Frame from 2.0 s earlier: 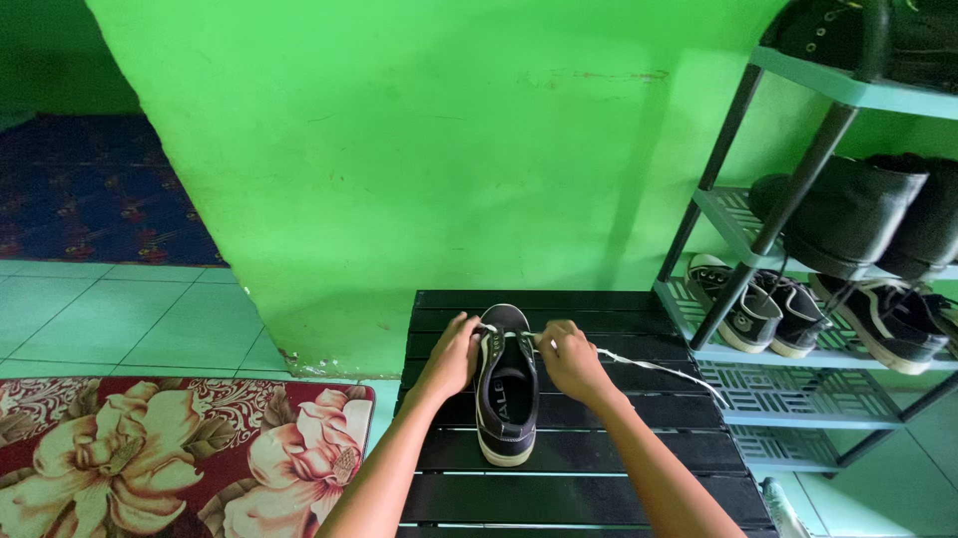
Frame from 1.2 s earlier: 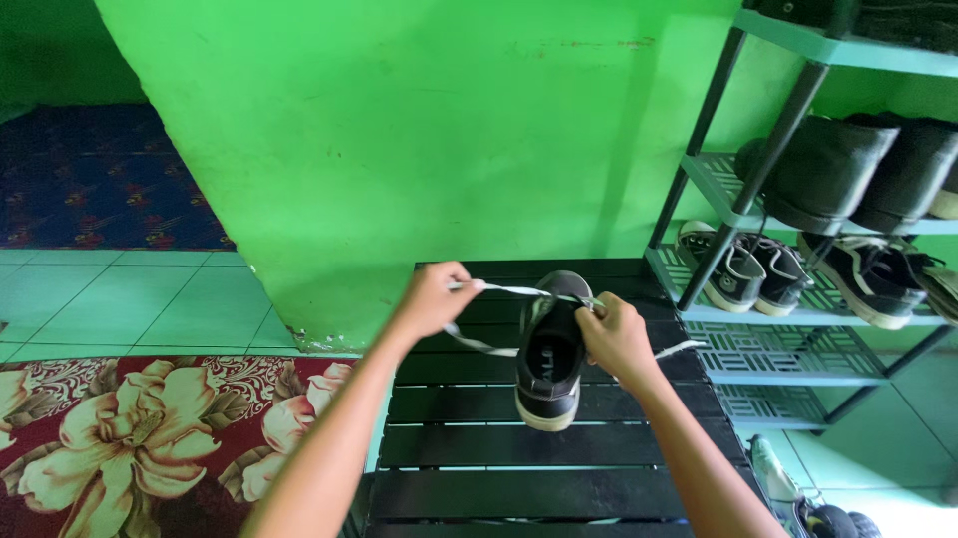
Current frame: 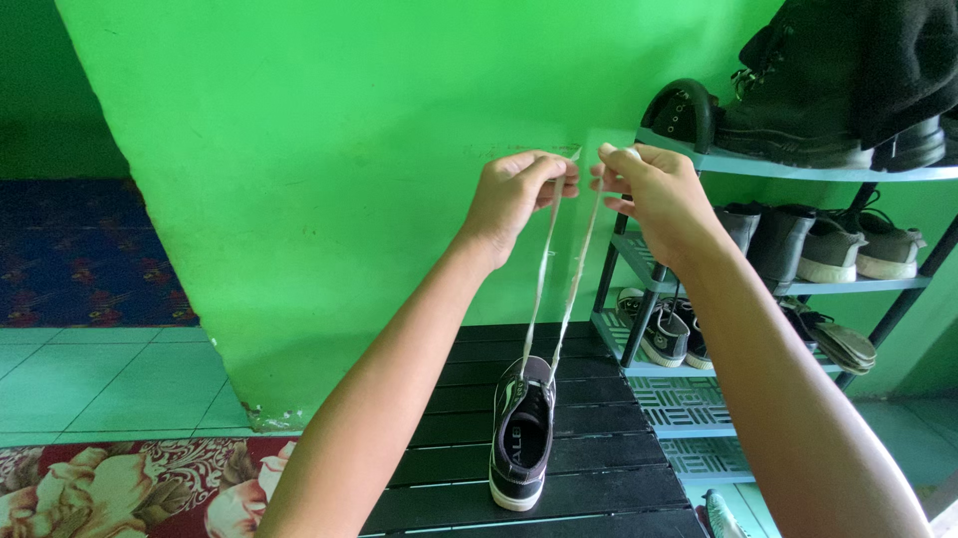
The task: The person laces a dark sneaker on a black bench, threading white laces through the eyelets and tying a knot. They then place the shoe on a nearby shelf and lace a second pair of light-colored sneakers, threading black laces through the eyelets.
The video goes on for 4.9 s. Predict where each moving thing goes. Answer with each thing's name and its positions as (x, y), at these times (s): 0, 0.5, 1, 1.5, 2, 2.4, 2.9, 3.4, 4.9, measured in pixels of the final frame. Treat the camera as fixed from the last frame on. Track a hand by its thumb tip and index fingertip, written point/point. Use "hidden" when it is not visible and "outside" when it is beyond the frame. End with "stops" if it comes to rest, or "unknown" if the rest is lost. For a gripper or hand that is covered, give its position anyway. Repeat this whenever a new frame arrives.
white shoelace: (524, 366) (525, 364) (519, 324) (516, 327) (520, 347) (524, 361) (530, 333) (528, 330) (568, 371)
left hand: (563, 166)/(575, 176) (573, 151)/(571, 131) (540, 134)/(546, 131) (505, 104)/(507, 104) (511, 113)/(514, 111) (571, 124)/(572, 121) (569, 107)/(568, 110) (535, 100)/(538, 103) (569, 287)/(565, 288)
right hand: (609, 147)/(607, 175) (606, 153)/(588, 151) (503, 390)/(521, 362) (511, 404)/(527, 368) (562, 277)/(564, 241) (593, 165)/(591, 128) (552, 268)/(558, 252) (512, 395)/(532, 363) (629, 201)/(629, 161)

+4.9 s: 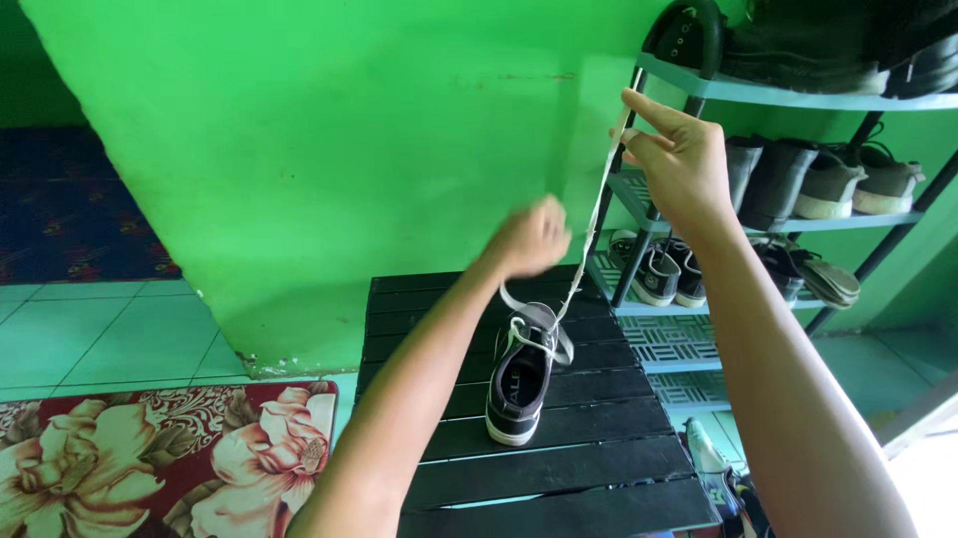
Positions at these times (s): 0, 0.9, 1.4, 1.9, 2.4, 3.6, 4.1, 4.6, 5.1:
white shoelace: (558, 317) (562, 306) (519, 321) (531, 313) (520, 310) (545, 335) (532, 327) (539, 312) (539, 304)
left hand: (560, 233)/(557, 234) (553, 339)/(548, 332) (539, 91)/(539, 91) outside (460, 172)/(459, 152) (534, 337)/(528, 320) (501, 277)/(491, 294) (605, 66)/(589, 107) (604, 68)/(599, 30)
right hand: (624, 137)/(626, 92) (722, 50)/(713, 36) (652, 77)/(661, 56) (611, 75)/(613, 66) (700, 178)/(696, 205) (563, 337)/(565, 335) (615, 287)/(617, 305) (640, 72)/(642, 107) (675, 63)/(642, 67)

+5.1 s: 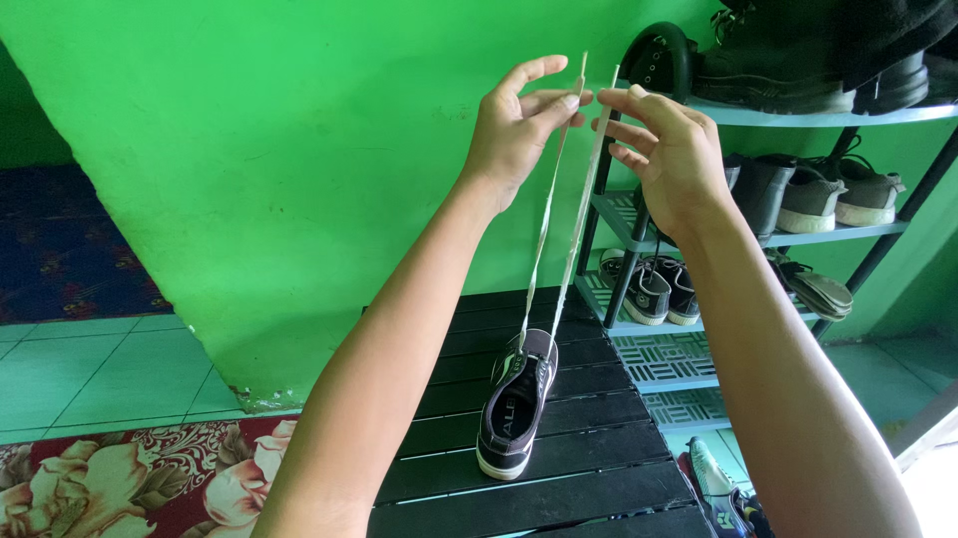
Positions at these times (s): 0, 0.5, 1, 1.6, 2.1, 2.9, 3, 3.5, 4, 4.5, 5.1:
dark sneaker with white sole: (516, 405) (516, 405) (516, 405) (517, 401) (517, 401) (518, 404) (518, 404) (510, 403) (510, 404) (514, 403) (527, 384)
white shoelace: (524, 332) (520, 352) (523, 350) (542, 357) (541, 358) (540, 365) (538, 365) (515, 362) (513, 362) (517, 365) (511, 360)
left hand: (575, 97)/(569, 61) (499, 134)/(502, 118) (499, 338)/(498, 327) (533, 372)/(522, 343) (519, 369)/(516, 342) (517, 374)/(510, 363) (517, 377)/(511, 367) (495, 370)/(504, 381) (503, 364)/(511, 365) (465, 347)/(470, 351) (254, 420)/(258, 417)
right hand: (642, 91)/(612, 95) (704, 159)/(693, 159) (582, 370)/(583, 359) (554, 359)/(556, 356) (567, 370)/(569, 373) (648, 356)/(643, 353) (572, 358)/(572, 360) (524, 364)/(526, 350) (522, 371)/(524, 358) (528, 392)/(564, 395) (561, 382)/(569, 395)

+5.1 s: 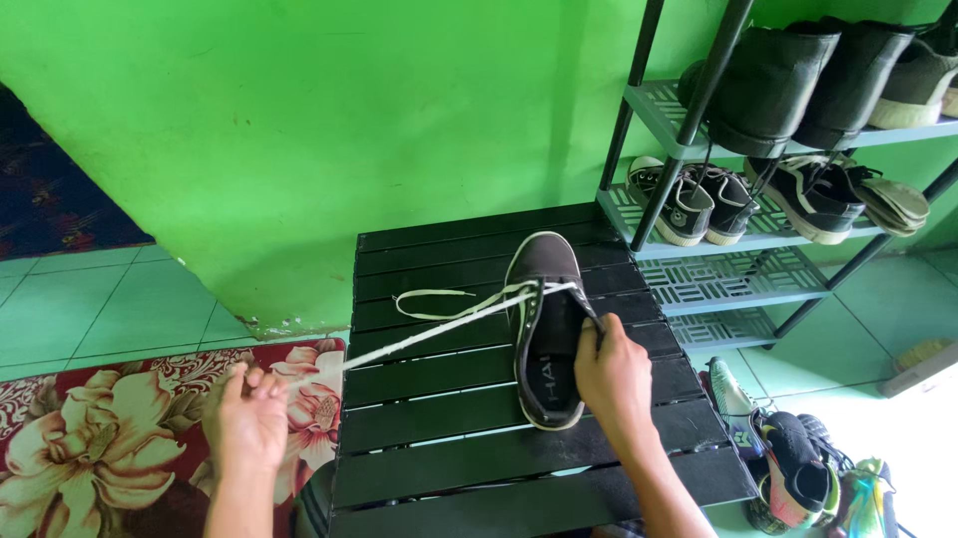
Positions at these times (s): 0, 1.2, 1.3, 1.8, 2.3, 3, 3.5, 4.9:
dark sneaker with white sole: (549, 332) (578, 353) (576, 358) (563, 367) (574, 368) (570, 374) (571, 373) (559, 359)
white shoelace: (527, 291) (561, 295) (560, 300) (559, 312) (510, 337) (498, 340) (580, 317) (567, 310)
left hand: (244, 367)/(247, 363) (242, 251)/(253, 259) (182, 247)/(184, 271) (533, 312)/(534, 308) (582, 321)/(585, 320) (584, 322)/(585, 315) (588, 330)/(581, 309) (549, 317)/(535, 315)
right hand: (588, 323)/(596, 336) (614, 340)/(623, 352) (609, 342)/(620, 355) (585, 339)/(607, 330) (607, 338)/(604, 319) (602, 336)/(599, 324) (616, 322)/(616, 324) outside/(957, 339)

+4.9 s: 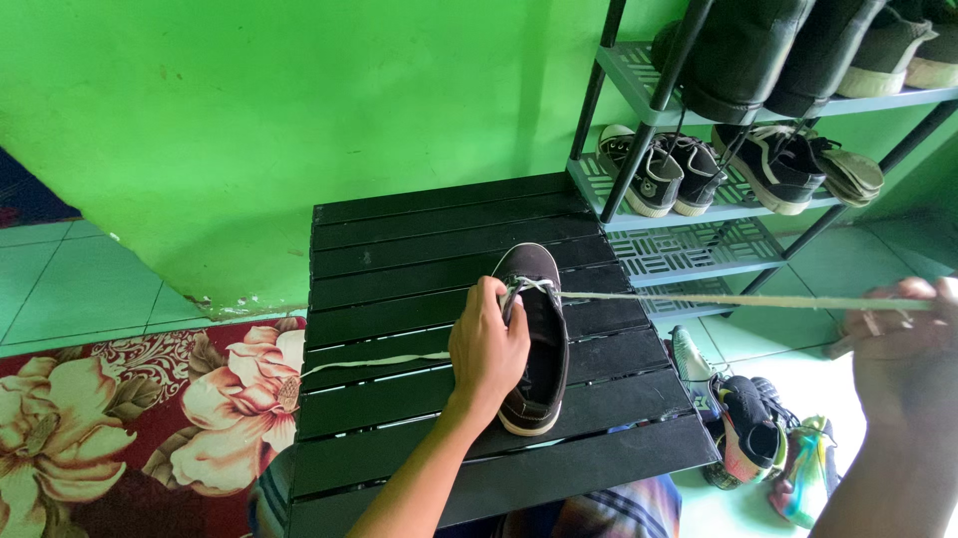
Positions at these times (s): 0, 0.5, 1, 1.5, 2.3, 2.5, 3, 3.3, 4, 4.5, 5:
dark sneaker with white sole: (531, 341) (532, 346) (528, 343) (525, 341) (528, 342) (531, 339) (515, 329) (531, 321) (532, 328) (538, 328) (542, 341)
white shoelace: (539, 288) (544, 291) (530, 286) (524, 285) (519, 295) (524, 295) (520, 291) (534, 288) (531, 289) (536, 289) (538, 294)
left hand: (521, 298)/(506, 296) (524, 301)/(518, 307) (506, 300)/(514, 307) (504, 299)/(517, 300) (344, 260)/(356, 260) (237, 298)/(242, 300) (473, 311)/(468, 294) (512, 305)/(499, 320) (500, 294)/(494, 312) (461, 282)/(466, 298) (151, 200)/(145, 219)
right hand: (938, 290)/(916, 310) (623, 294)/(622, 293) (548, 298)/(547, 289) (533, 306)/(538, 298) (559, 312)/(593, 284) (566, 306)/(578, 289) (552, 314)/(559, 288) (565, 315)/(574, 285) (565, 314)/(573, 287) (573, 313)/(579, 286) (579, 309)/(582, 292)

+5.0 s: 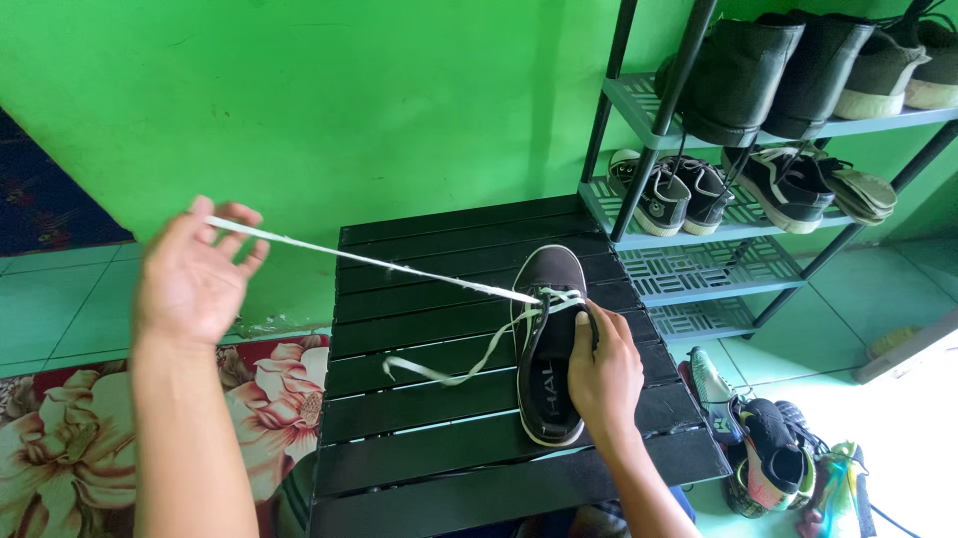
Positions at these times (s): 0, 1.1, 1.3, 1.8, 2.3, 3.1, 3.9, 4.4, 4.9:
dark sneaker with white sole: (549, 345) (552, 361) (552, 360) (550, 360) (542, 354) (536, 371) stops
white shoelace: (545, 300) (562, 306) (561, 303) (560, 308) (545, 307) (543, 318) (546, 325) (537, 319) (540, 316)
left hand: (209, 215)/(203, 231) (560, 314)/(553, 320) (562, 315)/(556, 319) (561, 324)/(562, 312) (540, 328)/(503, 296) (495, 301)/(491, 326) (520, 323)/(499, 322) (514, 346)/(522, 347) (518, 345)/(529, 338)
right hand: (584, 316)/(587, 300) (590, 332)/(576, 324) (588, 332)/(575, 322) (585, 322)/(580, 324) (611, 334)/(604, 314) (708, 322)/(695, 325) (642, 317)/(632, 314) (556, 337)/(551, 325) (541, 337)/(543, 326)

